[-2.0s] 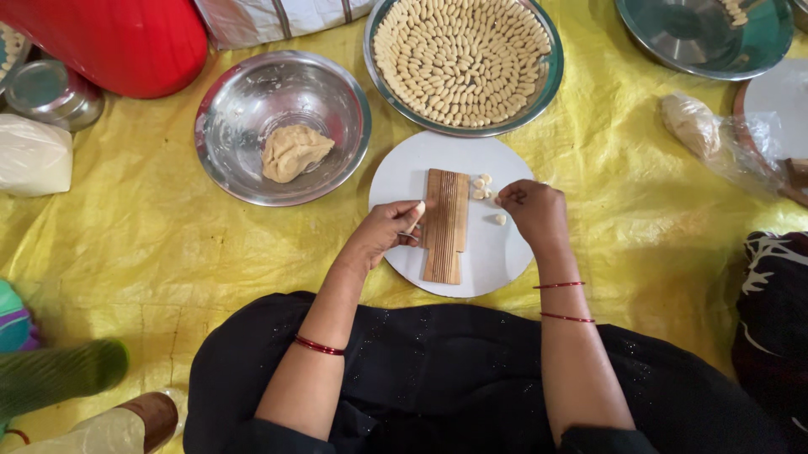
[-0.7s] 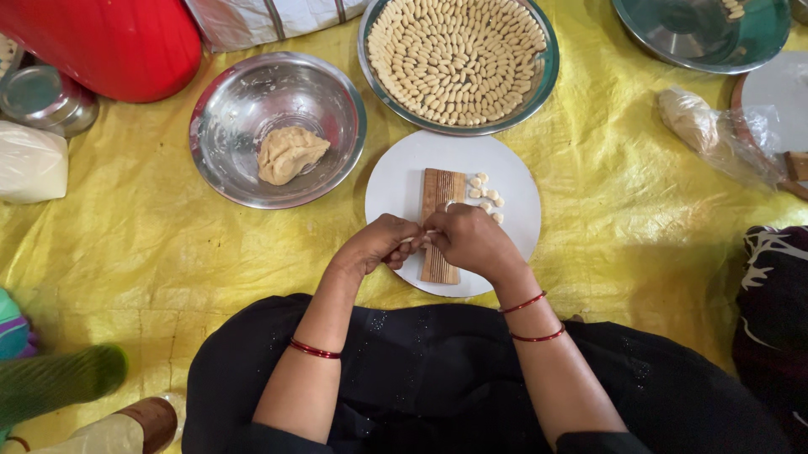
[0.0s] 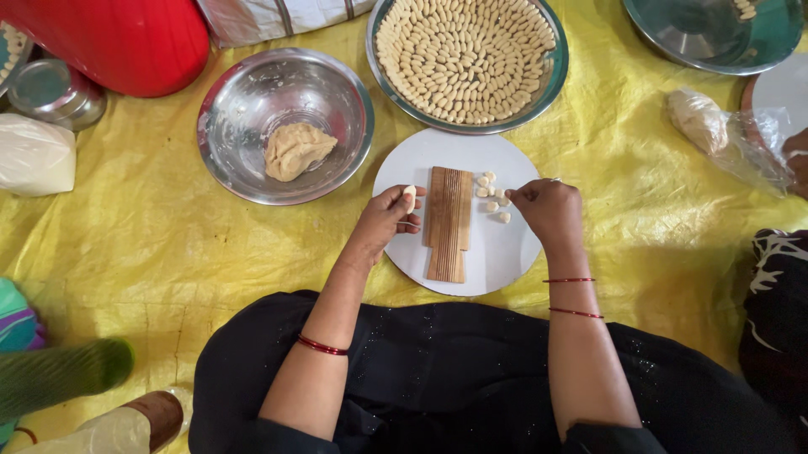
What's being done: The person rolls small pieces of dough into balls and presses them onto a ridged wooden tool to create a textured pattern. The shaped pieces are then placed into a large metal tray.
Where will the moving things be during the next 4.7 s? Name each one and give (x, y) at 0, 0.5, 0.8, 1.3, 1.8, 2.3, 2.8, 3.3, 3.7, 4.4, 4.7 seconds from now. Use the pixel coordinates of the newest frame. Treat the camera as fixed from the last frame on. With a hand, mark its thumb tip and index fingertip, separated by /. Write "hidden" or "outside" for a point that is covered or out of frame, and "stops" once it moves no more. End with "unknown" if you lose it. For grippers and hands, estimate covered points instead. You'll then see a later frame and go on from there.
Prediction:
small pale dough piece: (409, 195) (430, 220) (431, 223) (428, 221) (389, 194) (417, 204) (433, 227) (430, 228) (436, 225) (418, 201) (413, 194)
left hand: (413, 193)/(425, 195) (431, 216)/(419, 188) (441, 220)/(438, 234) (430, 216)/(418, 235) (397, 191)/(402, 207) (421, 201)/(430, 202) (436, 219)/(436, 200) (435, 223)/(433, 243) (434, 218)/(425, 241) (417, 201)/(417, 220) (409, 185)/(426, 200)
right hand: (510, 193)/(523, 195) (441, 231)/(432, 203) (438, 224)/(437, 215) (435, 223)/(430, 213) (509, 192)/(495, 190) (515, 180)/(520, 179) (441, 235)/(432, 212) (439, 228)/(435, 219) (440, 228)/(440, 219) (515, 186)/(498, 202) (553, 169)/(538, 178)

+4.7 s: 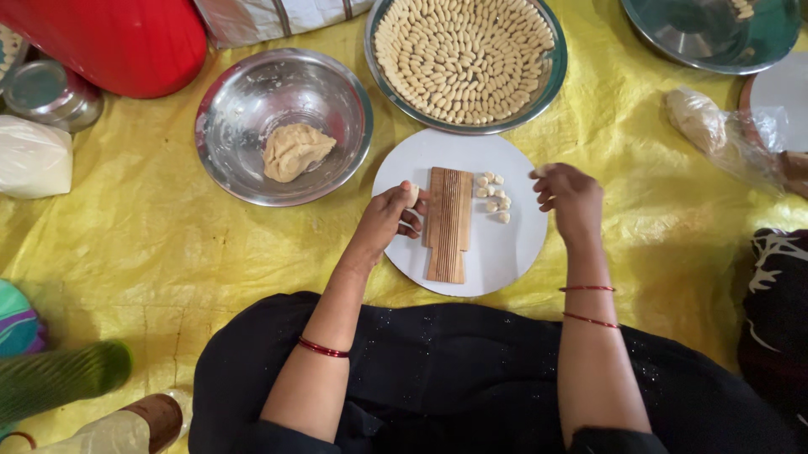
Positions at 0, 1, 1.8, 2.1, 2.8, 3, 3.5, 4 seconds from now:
small pale dough piece: (412, 194) (431, 221) (425, 236) (425, 240) (407, 196) (411, 199) hidden hidden
small round dough piece: hidden hidden hidden hidden (536, 171) (515, 186) (522, 192) (522, 192)
left hand: (408, 185)/(425, 200) (430, 224)/(421, 193) (431, 226)/(426, 249) (432, 232)/(419, 248) (408, 200)/(408, 199) (416, 203)/(415, 200) (438, 203)/(469, 191) (424, 214)/(470, 197)
right hand: (552, 169)/(537, 178) (436, 232)/(428, 208) (436, 240)/(428, 226) (438, 238)/(435, 233) (547, 169)/(540, 172) (523, 180)/(532, 192) (454, 201)/(455, 167) (388, 265)/(403, 180)

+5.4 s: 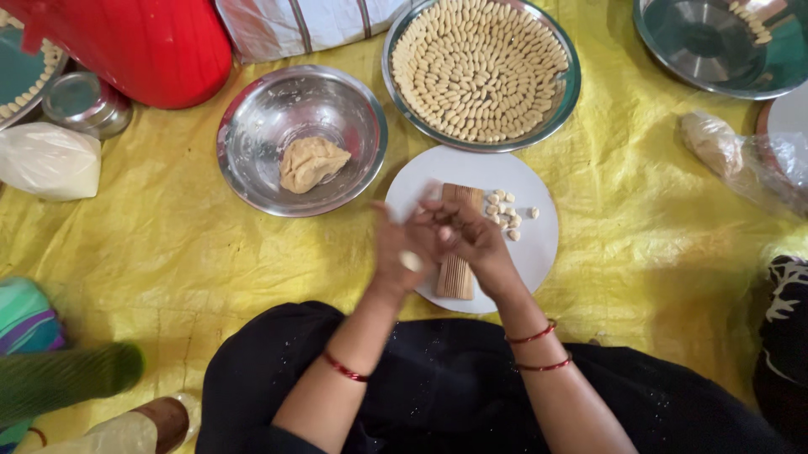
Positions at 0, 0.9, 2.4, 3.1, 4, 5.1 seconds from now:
small pale dough piece: (410, 261) (406, 259) (431, 249) hidden (438, 235) (438, 244)
left hand: (355, 193)/(414, 178) (358, 195)/(414, 174) (431, 241)/(441, 224) (436, 235)/(447, 223) (435, 215)/(442, 197) (442, 231)/(447, 212)
right hand: (439, 227)/(426, 200) (405, 263)/(407, 243) (443, 252)/(455, 244) (511, 256)/(513, 251) (439, 252)/(439, 225) (451, 235)/(449, 227)

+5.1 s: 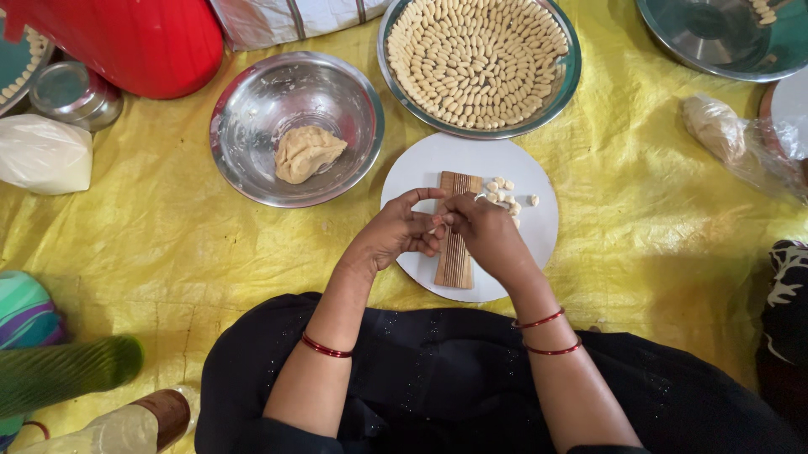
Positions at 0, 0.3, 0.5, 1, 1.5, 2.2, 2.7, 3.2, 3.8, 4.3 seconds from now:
small pale dough piece: (436, 230) (432, 239) (432, 237) (399, 208) (387, 218) hidden hidden hidden (415, 250) (512, 177)
tiny dough scrap: hidden hidden hidden (460, 210) (415, 180) stops
left hand: (439, 216)/(444, 197) (438, 227)/(442, 203) (440, 224)/(443, 201) (389, 190)/(406, 175) (393, 202)/(388, 164) (413, 208)/(440, 181) (390, 204)/(447, 172) (409, 207)/(451, 221) (375, 184)/(434, 170) (454, 213)/(429, 170)
right hand: (448, 220)/(446, 212) (446, 233)/(445, 223) (448, 229)/(446, 220) (463, 214)/(466, 210) (447, 203)/(446, 196) (395, 254)/(394, 184) (376, 267)/(389, 191) (469, 264)/(456, 265) (427, 241)/(424, 227) (507, 177)/(512, 174)

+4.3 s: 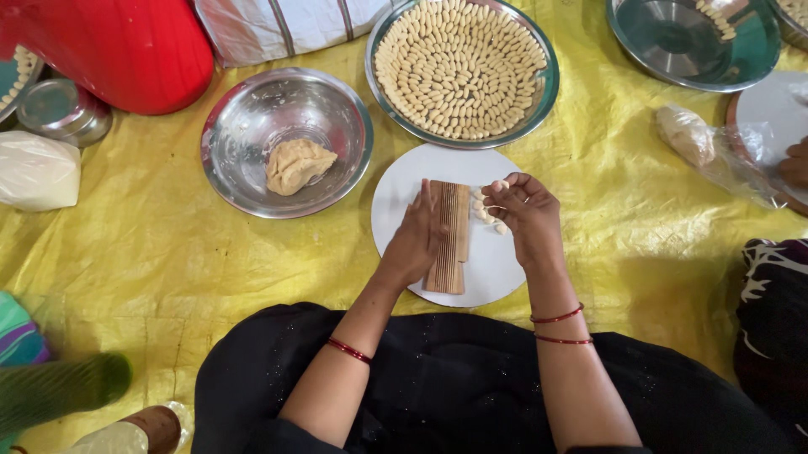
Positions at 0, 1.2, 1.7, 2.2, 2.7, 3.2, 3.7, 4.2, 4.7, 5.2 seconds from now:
small pale dough piece: (500, 185) (492, 188) (473, 203) (444, 219) (447, 199) (443, 198) (550, 78) (542, 83) (544, 69) (537, 70)
left hand: (446, 220)/(421, 181) (435, 222)/(405, 190) (432, 232)/(424, 198) (439, 245)/(421, 204) (430, 246)/(409, 203) (413, 214)/(410, 197) (418, 208)/(424, 193) (423, 211)/(428, 195) (424, 211)/(430, 195) (432, 218)/(438, 200)
right hand: (495, 186)/(500, 183) (491, 187)/(489, 185) (467, 208)/(471, 197) (444, 220)/(451, 212) (450, 190)/(467, 171) (445, 203)/(451, 194) (554, 83)/(558, 74) (548, 80)/(552, 76) (561, 73)/(555, 66) (543, 134)/(540, 130)

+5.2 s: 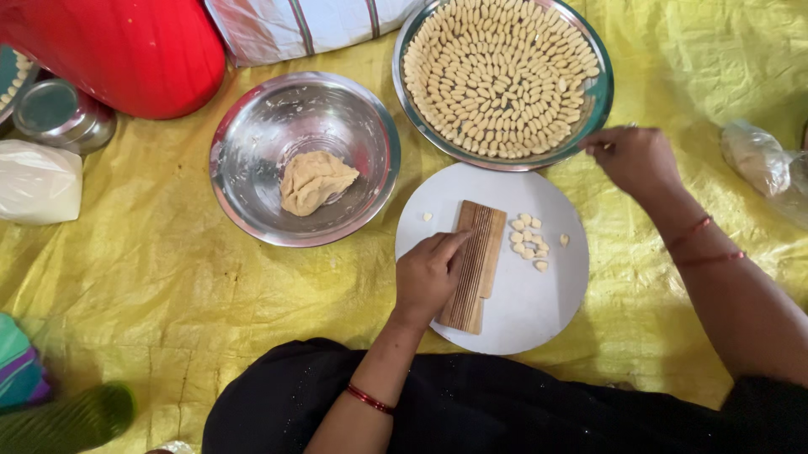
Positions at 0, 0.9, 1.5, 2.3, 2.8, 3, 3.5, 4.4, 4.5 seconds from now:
left hand: (460, 248)/(468, 229) (457, 244)/(464, 226) (457, 244)/(465, 226) (459, 242)/(465, 224) (457, 245)/(463, 227) (454, 246)/(463, 228) (448, 227)/(461, 212) (425, 252)/(468, 226) (438, 251)/(492, 236)
right hand: (591, 148)/(587, 142) (565, 92)/(575, 85) (598, 88)/(599, 84) (610, 79)/(613, 75) (624, 74)/(611, 68) (601, 119)/(599, 116) (524, 254)/(529, 244) (410, 293)/(438, 216) (417, 290)/(441, 215)

